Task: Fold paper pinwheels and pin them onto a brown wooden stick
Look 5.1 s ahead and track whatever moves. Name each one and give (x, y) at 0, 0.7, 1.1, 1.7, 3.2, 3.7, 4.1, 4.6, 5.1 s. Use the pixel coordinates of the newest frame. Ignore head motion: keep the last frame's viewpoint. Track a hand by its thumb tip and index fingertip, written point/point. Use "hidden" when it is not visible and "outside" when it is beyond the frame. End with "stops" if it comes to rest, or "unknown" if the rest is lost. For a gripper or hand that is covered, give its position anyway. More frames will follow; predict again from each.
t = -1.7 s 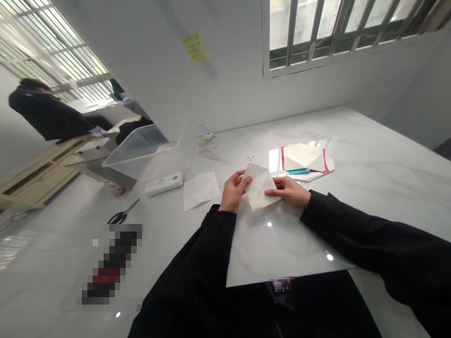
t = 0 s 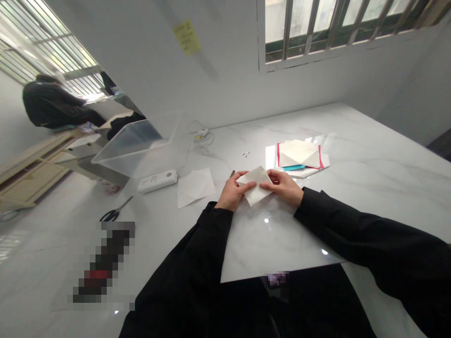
folded cream paper pinwheel: (256, 185) (258, 188) (259, 190) (260, 193) (260, 191) (261, 187) (261, 186) (249, 176) (225, 170)
left hand: (259, 183)/(251, 174) (261, 185)/(255, 176) (262, 187)/(257, 179) (262, 190)/(257, 187) (256, 181)/(252, 183) (252, 177)/(247, 183) (251, 175)/(249, 183) (248, 176)/(246, 175) (226, 168)/(224, 170)
right hand: (259, 185)/(262, 181) (258, 182)/(255, 180) (260, 180)/(260, 183) (264, 174)/(266, 181) (259, 191)/(259, 191) (261, 188)/(259, 189) (261, 186)/(259, 186) (261, 186)/(259, 181) (250, 162)/(249, 157)

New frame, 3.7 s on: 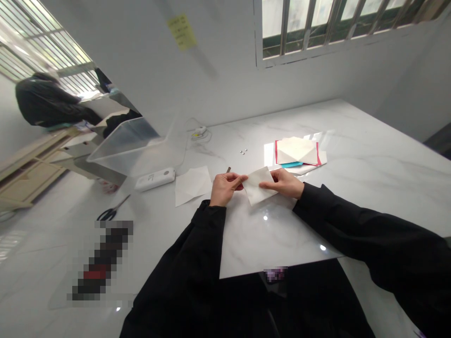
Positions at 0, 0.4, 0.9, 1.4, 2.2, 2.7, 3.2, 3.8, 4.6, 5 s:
folded cream paper pinwheel: (259, 185) (259, 183) (247, 174) (223, 168) (240, 170) (232, 167) (225, 165) (239, 169) stops
small metal pin: hidden hidden hidden (247, 154) (259, 171) (252, 170) (252, 168) (258, 174) (258, 176) (261, 173)
left hand: (250, 175)/(245, 181) (249, 173)/(247, 181) (246, 173)/(243, 172) (223, 166)/(221, 167) (239, 169)/(237, 170) (232, 167)/(228, 168) (226, 165)/(224, 167) (236, 169)/(235, 169) stops
right hand: (258, 186)/(257, 186) (259, 184)/(257, 184) (259, 184)/(257, 179) (248, 160)/(247, 155) (255, 169)/(260, 171) (265, 168)/(264, 169) (255, 169)/(252, 168) (263, 173)/(259, 174) (261, 174)/(259, 175) (262, 173)/(262, 172)

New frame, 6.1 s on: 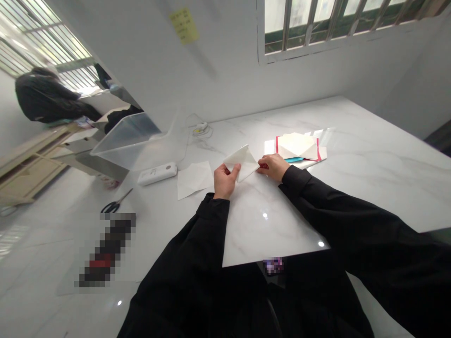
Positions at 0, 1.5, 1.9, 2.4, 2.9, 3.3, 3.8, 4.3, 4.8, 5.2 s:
left hand: (242, 163)/(238, 163) (249, 167)/(247, 169) (250, 168)/(248, 169) (251, 167)/(249, 169) (251, 168)/(249, 166) (248, 167)/(247, 166) (250, 168)/(248, 167) (248, 167)/(248, 167) (249, 167)/(248, 167) (252, 169)/(249, 166)
right hand: (258, 170)/(258, 169) (250, 168)/(251, 169) (251, 168)/(251, 169) (249, 168)/(252, 169) (249, 167)/(255, 164) (247, 168)/(248, 167) (248, 169)/(251, 169) stops

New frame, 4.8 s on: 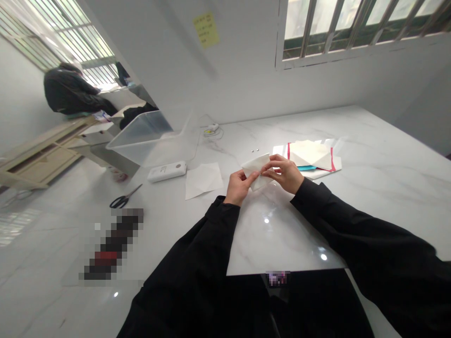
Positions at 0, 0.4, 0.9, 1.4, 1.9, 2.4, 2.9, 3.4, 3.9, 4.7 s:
folded cream paper pinwheel: (258, 172) (258, 171) (259, 170) (260, 170) (261, 174) (260, 175) (257, 170) (268, 171) (275, 178) (284, 165)
brown wooden stick: hidden hidden hidden hidden hidden hidden hidden (227, 206) (237, 213) (243, 200)
left hand: (261, 171)/(259, 172) (264, 174)/(260, 171) (262, 171)/(259, 171) (262, 170)/(260, 169) (263, 172)/(260, 170) (261, 170)/(259, 170) (257, 168)/(256, 168) (238, 168)/(234, 167) (253, 179)/(257, 165) (269, 182)/(271, 167)
right hand: (261, 173)/(262, 174) (261, 172)/(263, 173) (260, 170)/(267, 164) (260, 170)/(267, 162) (260, 170)/(268, 168) (258, 172)/(268, 171) (260, 169)/(261, 164) (268, 171)/(266, 168) (274, 178)/(275, 175) (282, 166)/(285, 164)

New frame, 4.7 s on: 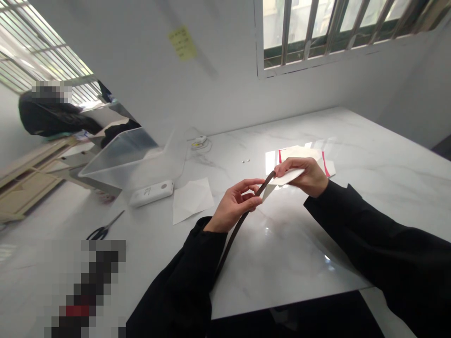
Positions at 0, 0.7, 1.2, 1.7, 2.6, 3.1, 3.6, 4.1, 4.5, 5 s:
folded cream paper pinwheel: (278, 180) (275, 178) (274, 178) (273, 163) (261, 158) (247, 148) (213, 144) (233, 149) (234, 150) (241, 151)
brown wooden stick: (236, 228) (236, 235) (237, 240) (233, 215) (233, 196) (228, 196) (220, 210) (224, 219) (225, 218) (229, 218)
small metal pin: hidden (275, 177) (273, 169) (272, 163) (260, 158) (248, 148) (214, 145) (233, 150) (233, 150) (241, 151)
left hand: (264, 200)/(265, 183) (263, 206)/(263, 184) (264, 205)/(264, 184) (255, 191)/(257, 187) (245, 186)/(246, 180) (239, 182)/(240, 176) (232, 176)/(224, 184) (245, 184)/(236, 187) (246, 185)/(238, 187) (238, 182)/(245, 179)
right hand: (276, 183)/(279, 178) (273, 181)/(271, 170) (273, 182)/(268, 174) (276, 169)/(275, 158) (281, 167)/(279, 157) (279, 177)/(285, 183) outside unknown

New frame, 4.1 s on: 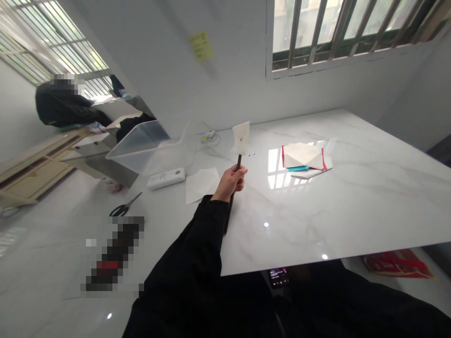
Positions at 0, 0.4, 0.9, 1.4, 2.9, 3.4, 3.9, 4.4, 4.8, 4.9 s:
folded cream paper pinwheel: (241, 138) (242, 140) (248, 141) (263, 155) (268, 157) (267, 158) (266, 155) stops
small metal pin: (241, 139) (241, 140) (248, 141) (263, 155) (268, 157) (267, 159) (266, 155) stops
left hand: (251, 169)/(242, 173) (251, 170)/(243, 173) (244, 169)/(250, 167) (253, 178)/(256, 176) (255, 181)/(257, 181) (254, 181)/(257, 182) (253, 180)/(255, 180) stops

